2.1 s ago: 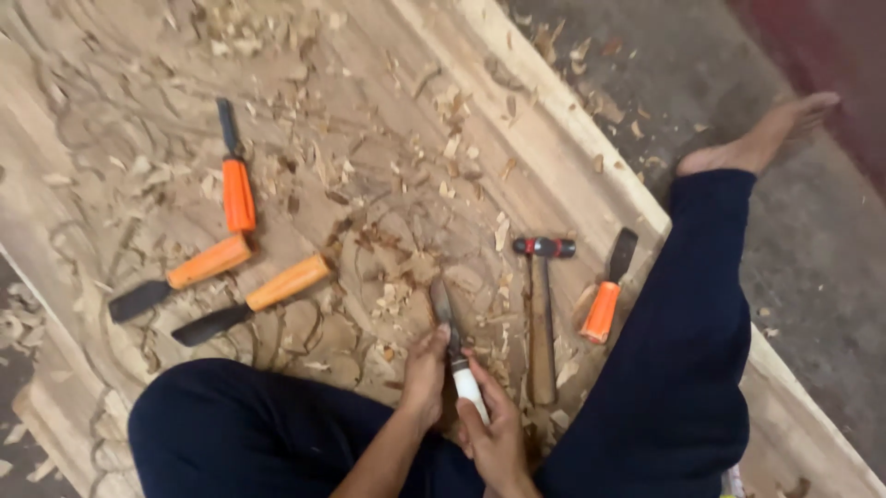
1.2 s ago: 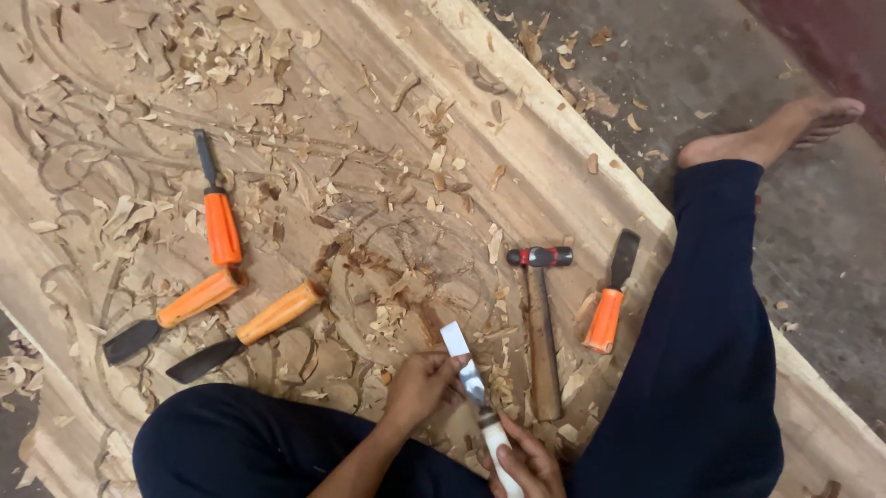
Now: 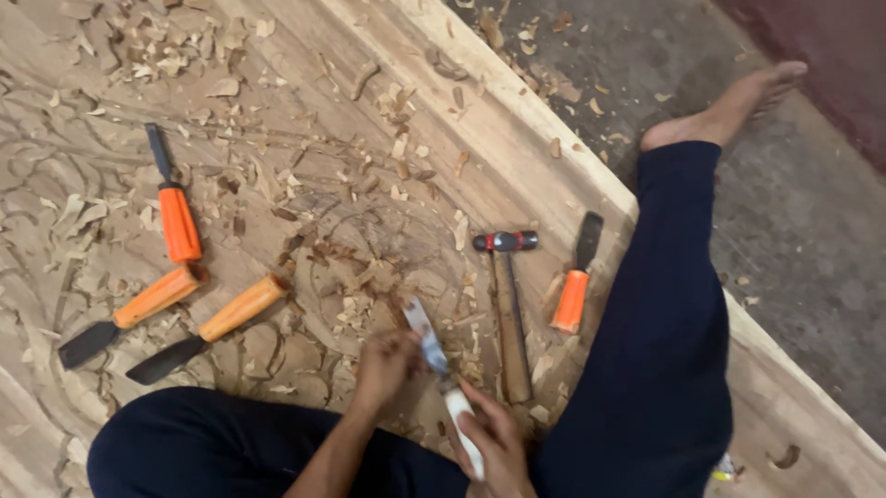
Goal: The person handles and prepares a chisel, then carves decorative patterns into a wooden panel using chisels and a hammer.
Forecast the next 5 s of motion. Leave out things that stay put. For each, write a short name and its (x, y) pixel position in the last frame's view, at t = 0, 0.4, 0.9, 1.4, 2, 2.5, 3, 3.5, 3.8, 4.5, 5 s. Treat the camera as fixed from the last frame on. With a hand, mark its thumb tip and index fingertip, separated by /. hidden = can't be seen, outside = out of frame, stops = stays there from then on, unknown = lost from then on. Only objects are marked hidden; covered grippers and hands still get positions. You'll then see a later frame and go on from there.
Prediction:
white-handled chisel: (447, 386) (450, 405) (455, 402) (454, 409) (456, 422) (458, 415) (449, 402) (454, 416) (437, 385) (451, 411) (425, 441)
left hand: (411, 329)/(416, 346) (413, 350)/(423, 361) (425, 347)/(434, 362) (426, 352)/(431, 372) (429, 357)/(427, 378) (431, 353)/(428, 379) (421, 344)/(424, 371) (423, 357)/(426, 380) (407, 336)/(418, 353) (405, 390)/(407, 385) (413, 382)/(416, 402)
right hand: (455, 401)/(455, 367) (460, 444)/(459, 405) (465, 436)/(467, 399) (467, 451)/(469, 414) (472, 461)/(473, 425) (474, 456)/(473, 420) (465, 437)/(464, 402) (467, 458)/(469, 421) (452, 427)/(454, 392) (457, 449)/(461, 408) (436, 474)/(437, 434)

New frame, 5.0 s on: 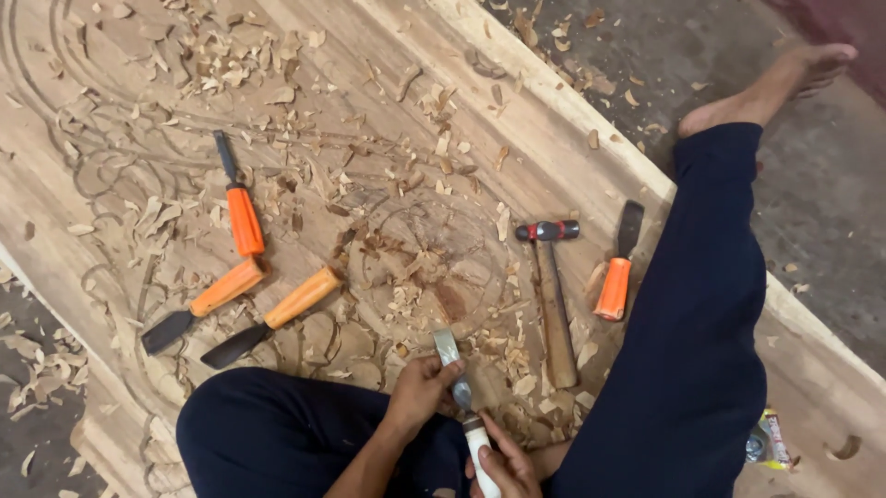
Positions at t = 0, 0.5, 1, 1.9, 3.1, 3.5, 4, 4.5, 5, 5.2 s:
white-handled chisel: (471, 421) (462, 407) (468, 416) (459, 410) (437, 364) (475, 417) (448, 363) (476, 409) (480, 409) (467, 392)
left hand: (460, 363)/(462, 383) (447, 343)/(454, 359) (452, 360)/(455, 381) (440, 347)/(449, 362) (408, 311)/(415, 327) (460, 353)/(464, 367) (425, 320)/(428, 337) (462, 348)/(462, 360) (461, 350)/(462, 360) (448, 337)/(449, 350)
right hand: (482, 453)/(482, 418) (468, 429)/(469, 396) (481, 451)/(480, 413) (473, 442)/(474, 407) (455, 398)/(454, 358) (492, 447)/(486, 415) (464, 399)/(461, 364) (497, 441)/(486, 411) (497, 438)/(485, 411) (485, 420)/(475, 391)

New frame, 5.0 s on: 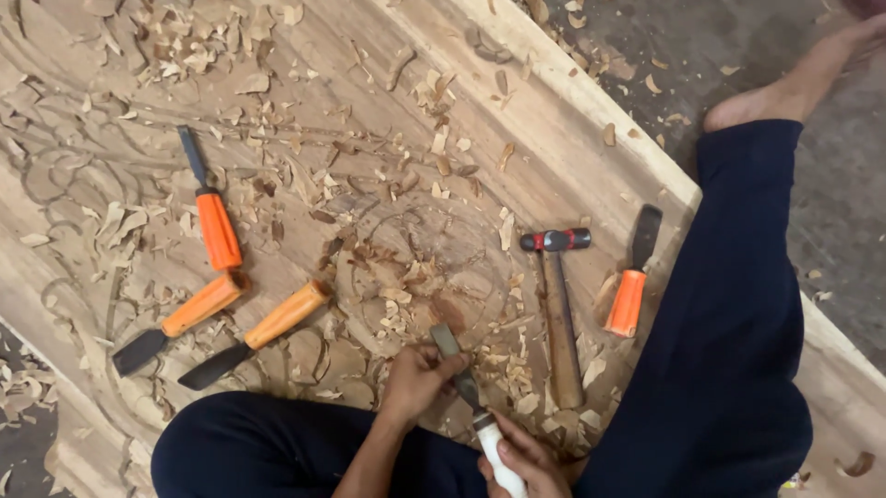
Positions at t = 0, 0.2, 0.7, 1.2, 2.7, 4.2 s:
white-handled chisel: (482, 418) (469, 403) (492, 420) (483, 409) (499, 382) (423, 249)
left hand: (463, 358)/(463, 367) (448, 344)/(449, 357) (473, 361)/(468, 374) (462, 347)/(462, 358) (487, 414)/(513, 347) (430, 214)/(419, 202)
right hand: (500, 447)/(486, 414) (488, 432)/(477, 397) (515, 448)/(497, 417) (504, 432)/(487, 398) (521, 426)/(530, 371) (509, 369)/(499, 359)

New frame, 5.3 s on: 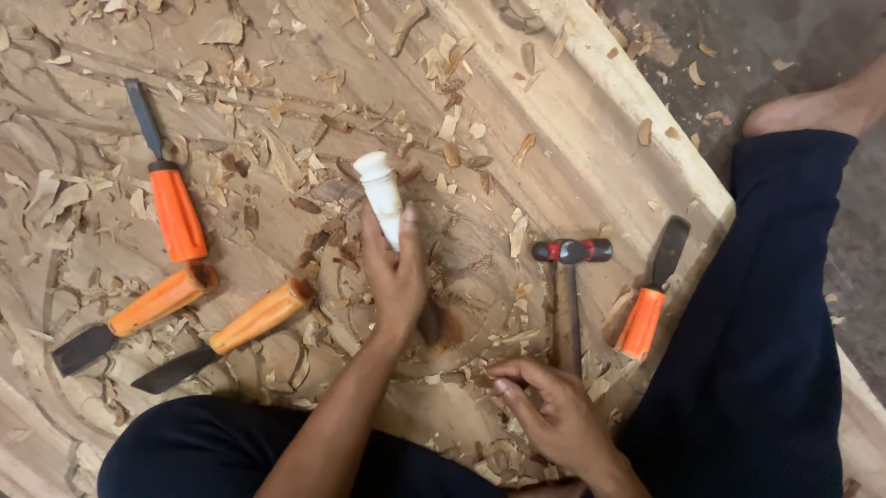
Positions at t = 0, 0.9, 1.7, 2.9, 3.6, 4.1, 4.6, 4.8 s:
white-handled chisel: (401, 253) (417, 255) (421, 253) (412, 286) (481, 299) (488, 314) (502, 329) (509, 335)
left hand: (407, 215)/(395, 194) (426, 218)/(408, 195) (393, 216)/(416, 193) (425, 245)/(412, 236) (519, 286)/(520, 260) (527, 323)/(533, 290) (541, 354)/(549, 319) (557, 356)/(565, 327)
right hand: (499, 386)/(490, 371) (451, 156)/(441, 157) (460, 313)/(462, 292) (461, 330)/(461, 324) (484, 462)/(459, 442) (501, 369)/(512, 331) (515, 367)/(525, 330) (542, 363)/(545, 338)

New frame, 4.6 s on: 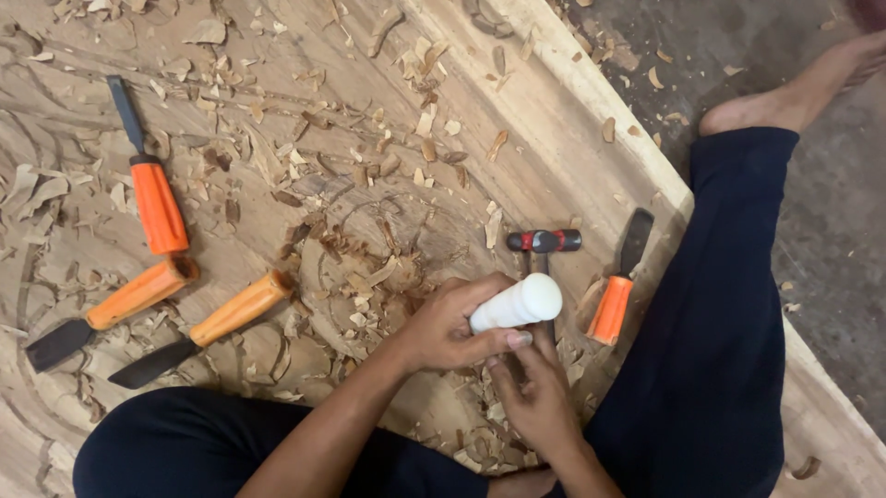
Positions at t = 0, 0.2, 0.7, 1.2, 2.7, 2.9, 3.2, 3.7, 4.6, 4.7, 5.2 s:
white-handled chisel: (479, 321) (486, 326) (497, 342) (378, 265) (375, 239) (383, 241) (394, 259) (342, 231) (452, 393) stops
left hand: (516, 341)/(522, 311) (531, 344)/(538, 317) (538, 367)/(540, 339) (404, 237)/(389, 216) (383, 197)/(384, 197) (393, 200)/(394, 203) (379, 216)/(404, 211) (358, 198)/(353, 181) (422, 356)/(444, 361) (428, 363)/(456, 371) (426, 354)/(455, 364)
right hand: (492, 360)/(500, 324) (517, 355)/(519, 332) (577, 281)/(525, 247) (437, 336)/(433, 310) (490, 311)/(486, 306) (490, 309)/(486, 304) (493, 302)/(487, 295) (454, 341)/(453, 330) (461, 434)/(469, 381) (460, 430)/(465, 379) (460, 425)/(459, 376)

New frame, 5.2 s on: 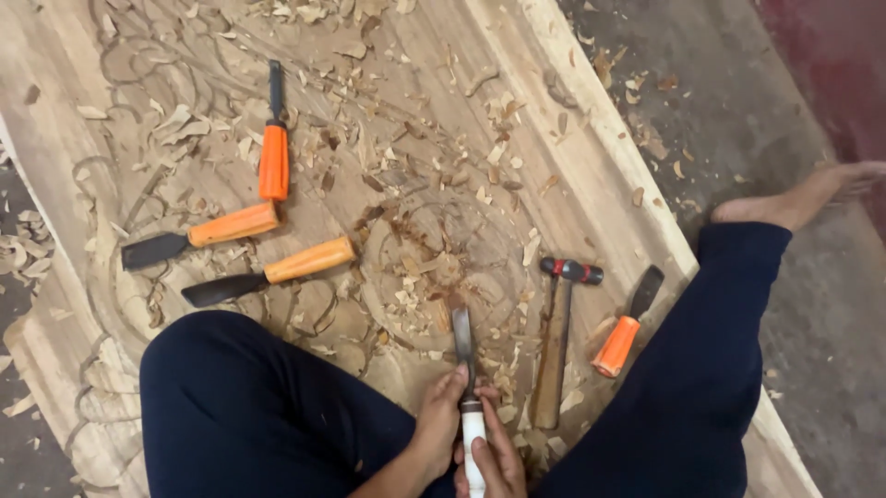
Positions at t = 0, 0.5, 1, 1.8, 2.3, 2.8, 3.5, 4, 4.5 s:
white-handled chisel: (471, 404) (468, 395) (468, 383) (467, 388) (472, 392) (472, 397) (461, 367) (497, 376) (461, 386)
left hand: (460, 361)/(481, 379) (456, 355)/(474, 371) (457, 347)/(472, 360) (444, 331)/(436, 332) (457, 344)/(447, 352) (459, 347)/(453, 351) (439, 321)/(435, 331) (426, 308)/(422, 299) (452, 349)/(459, 360)
right hand: (475, 436)/(481, 394) (471, 428)/(477, 387) (471, 421)/(477, 381) (480, 422)/(476, 390) (492, 424)/(475, 398) (492, 426)/(476, 400) (489, 394)/(473, 368) (502, 415)/(510, 378) (460, 438)/(473, 393)

